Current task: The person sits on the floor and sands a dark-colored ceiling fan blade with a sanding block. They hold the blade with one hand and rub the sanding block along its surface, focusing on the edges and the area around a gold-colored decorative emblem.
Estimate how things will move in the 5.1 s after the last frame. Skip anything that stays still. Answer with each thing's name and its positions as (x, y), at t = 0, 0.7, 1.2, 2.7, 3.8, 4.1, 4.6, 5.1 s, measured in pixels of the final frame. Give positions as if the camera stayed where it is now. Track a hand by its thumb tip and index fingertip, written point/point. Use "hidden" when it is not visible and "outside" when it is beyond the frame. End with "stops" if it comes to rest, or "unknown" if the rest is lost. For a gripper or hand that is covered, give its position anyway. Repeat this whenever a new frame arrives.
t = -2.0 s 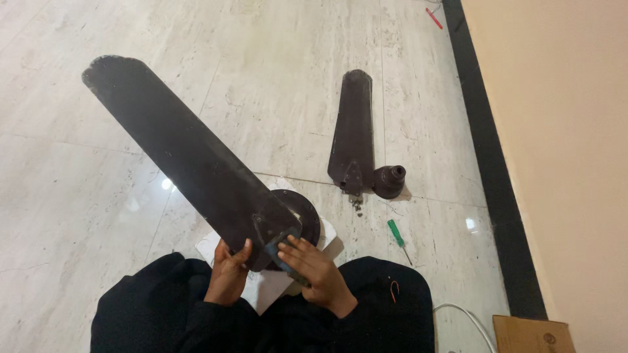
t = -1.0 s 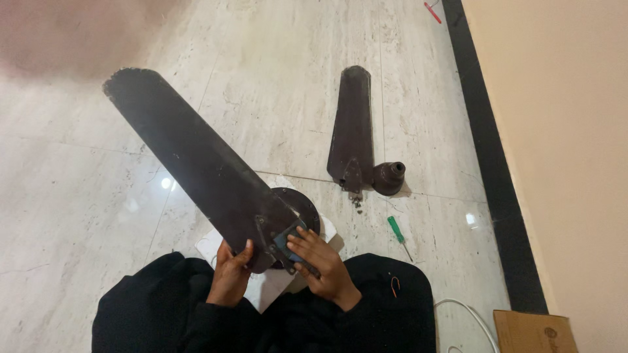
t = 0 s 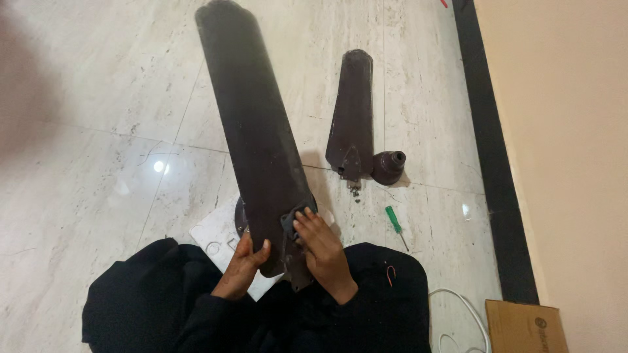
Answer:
dark brown ceiling fan blade: (257, 142) (291, 159) (245, 151) (242, 145) (243, 143) (264, 156) (234, 147) (222, 148)
blue-gray sanding block: (295, 224) (301, 222) (292, 235) (277, 258) (275, 276) (292, 232) (275, 273) (272, 275)
left hand: (268, 242)/(266, 219) (260, 241)/(269, 251) (224, 225)/(242, 215) (228, 223)/(246, 222) (234, 225)/(247, 221) (247, 234)/(260, 231) (224, 220)/(242, 216) (211, 222)/(230, 219)
right hand: (307, 238)/(294, 220) (319, 233)/(305, 221) (302, 249)/(288, 238) (273, 273)/(268, 270) (285, 275)/(276, 273) (299, 238)/(293, 228) (274, 293)/(265, 292) (274, 293)/(261, 291)

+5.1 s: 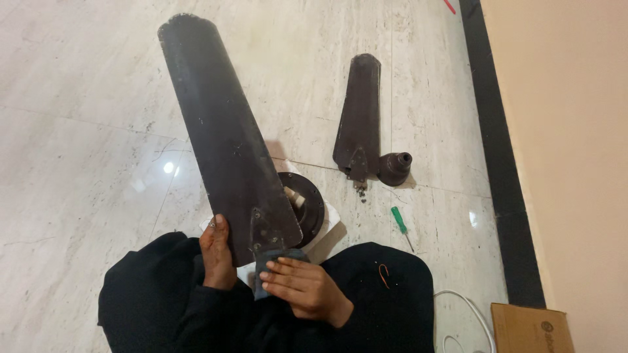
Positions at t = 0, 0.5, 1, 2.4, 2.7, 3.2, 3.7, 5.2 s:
dark brown ceiling fan blade: (230, 144) (215, 160) (258, 156) (296, 175) (271, 164) (260, 155) (301, 168) (317, 166)
blue-gray sanding block: (277, 269) (298, 234) (270, 267) (295, 236) (272, 269) (287, 256) (323, 237) (288, 233)
left hand: (218, 216)/(236, 213) (206, 214)/(227, 213) (237, 215)/(252, 226) (263, 232)/(276, 233) (244, 223)/(259, 226) (239, 221)/(257, 226) (263, 237)/(275, 230) (268, 264)/(271, 232)
right hand: (278, 286)/(266, 284) (304, 242)/(300, 232) (270, 283)/(256, 279) (295, 253)/(286, 238) (268, 293)/(261, 286) (292, 272)/(276, 268) (314, 233)/(315, 223) (291, 243)/(277, 221)

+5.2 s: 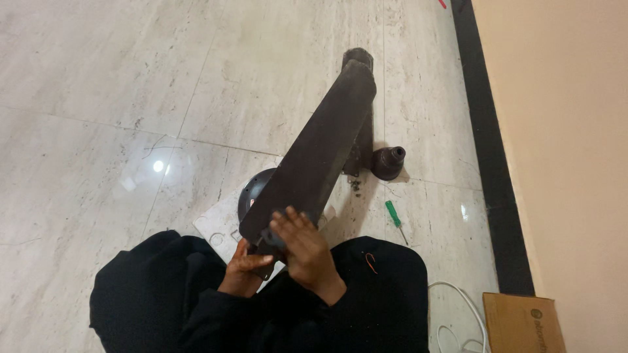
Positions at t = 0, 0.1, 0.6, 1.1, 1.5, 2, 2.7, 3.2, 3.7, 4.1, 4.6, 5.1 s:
dark brown ceiling fan blade: (312, 162) (314, 161) (306, 154) (320, 155) (321, 163) (325, 158) (305, 148) (321, 159) (314, 159) (310, 163) (301, 157) (289, 156)
blue-gray sanding block: (285, 230) (293, 221) (270, 251) (286, 232) (269, 248) (284, 233) (269, 250) (304, 209) (273, 234) (306, 210) (298, 231) (293, 233)
left hand: (265, 261)/(267, 229) (266, 253)/(267, 227) (236, 249)/(261, 233) (228, 236)/(263, 228) (228, 232)/(262, 243) (229, 236)/(264, 232) (247, 274)/(254, 233) (251, 275)/(257, 228) (240, 277)/(253, 235) (237, 275)/(255, 229) (238, 267)/(253, 227) (236, 262)/(252, 219)
right hand: (288, 240)/(273, 218) (295, 231)/(287, 207) (262, 278)/(251, 259) (281, 247)/(266, 235) (256, 268)/(245, 256) (272, 253)/(260, 240) (253, 280)/(236, 268) (293, 222)/(287, 202) (260, 260)/(246, 247) (291, 226)/(286, 204) (289, 240)/(277, 234) (288, 253)/(272, 247)

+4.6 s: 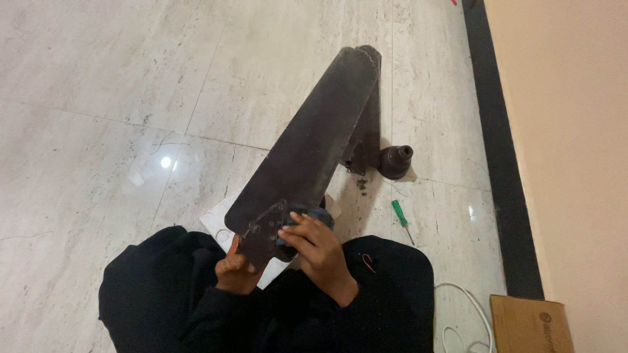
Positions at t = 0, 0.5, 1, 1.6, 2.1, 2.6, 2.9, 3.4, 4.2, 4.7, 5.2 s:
dark brown ceiling fan blade: (306, 154) (294, 152) (293, 157) (316, 160) (301, 163) (297, 163) (295, 159) (310, 168) (282, 158) (279, 159) (292, 163)
blue-gray sanding block: (302, 227) (297, 230) (288, 246) (303, 227) (307, 228) (297, 230) (291, 226) (301, 236) (283, 245) (278, 249) (278, 248)
right hand: (294, 237)/(281, 230) (292, 249)/(277, 244) (282, 262)/(274, 259) (290, 235)/(303, 210) (319, 216)/(319, 193) (299, 226)/(304, 207) (292, 233)/(284, 217) (301, 226)/(301, 217) (277, 258)/(266, 245) (276, 260)/(267, 249) (272, 261)/(270, 248)

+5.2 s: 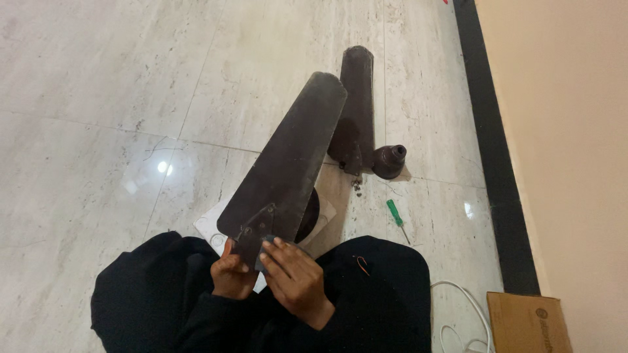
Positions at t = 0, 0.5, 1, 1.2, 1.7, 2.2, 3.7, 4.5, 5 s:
dark brown ceiling fan blade: (286, 167) (275, 165) (279, 171) (283, 170) (286, 168) (291, 166) (298, 176) (293, 171) (293, 180)
blue-gray sanding block: (272, 252) (288, 240) (275, 264) (281, 262) (276, 263) (287, 250) (294, 238) (285, 251) (283, 261)
left hand: (237, 263)/(250, 226) (230, 261)/(248, 224) (236, 263)/(248, 228) (237, 266)/(254, 229) (231, 266)/(249, 226) (232, 264)/(251, 226) (230, 272)/(249, 227) (229, 266)/(249, 229) (229, 278)/(249, 232)
right hand: (266, 265)/(264, 251) (294, 246)/(280, 237) (264, 279)/(260, 269) (276, 269)/(269, 261) (277, 273)/(264, 268) (281, 260)/(273, 257) (300, 247)/(284, 237) (279, 263)/(269, 258) (277, 275)/(267, 269)

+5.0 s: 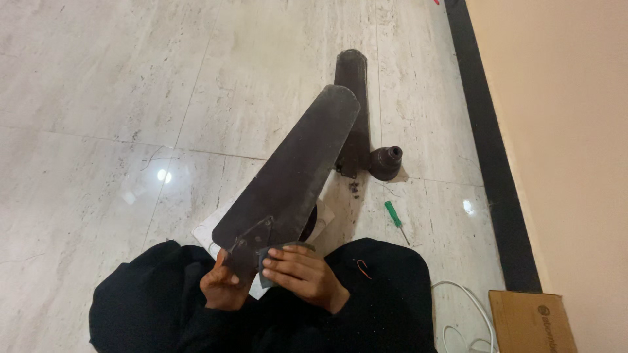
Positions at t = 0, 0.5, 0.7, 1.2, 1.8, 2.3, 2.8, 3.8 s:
dark brown ceiling fan blade: (289, 181) (297, 176) (297, 181) (291, 170) (282, 175) (298, 173) (306, 176) (314, 174)
blue-gray sanding block: (280, 263) (292, 233) (292, 229) (282, 252) (273, 263) (283, 231) (258, 238) (252, 248)
left hand: (227, 281)/(246, 234) (227, 272)/(248, 236) (226, 280)/(245, 239) (221, 277)/(241, 227) (217, 279)/(237, 229) (220, 273)/(244, 243) (231, 274)/(247, 242) (234, 269)/(242, 254)
right hand: (274, 277)/(264, 271) (292, 244)/(277, 235) (294, 239)/(278, 228) (282, 264)/(273, 266) (276, 277)/(267, 279) (284, 243)/(270, 240) (257, 255)/(240, 249) (251, 263)/(243, 255)

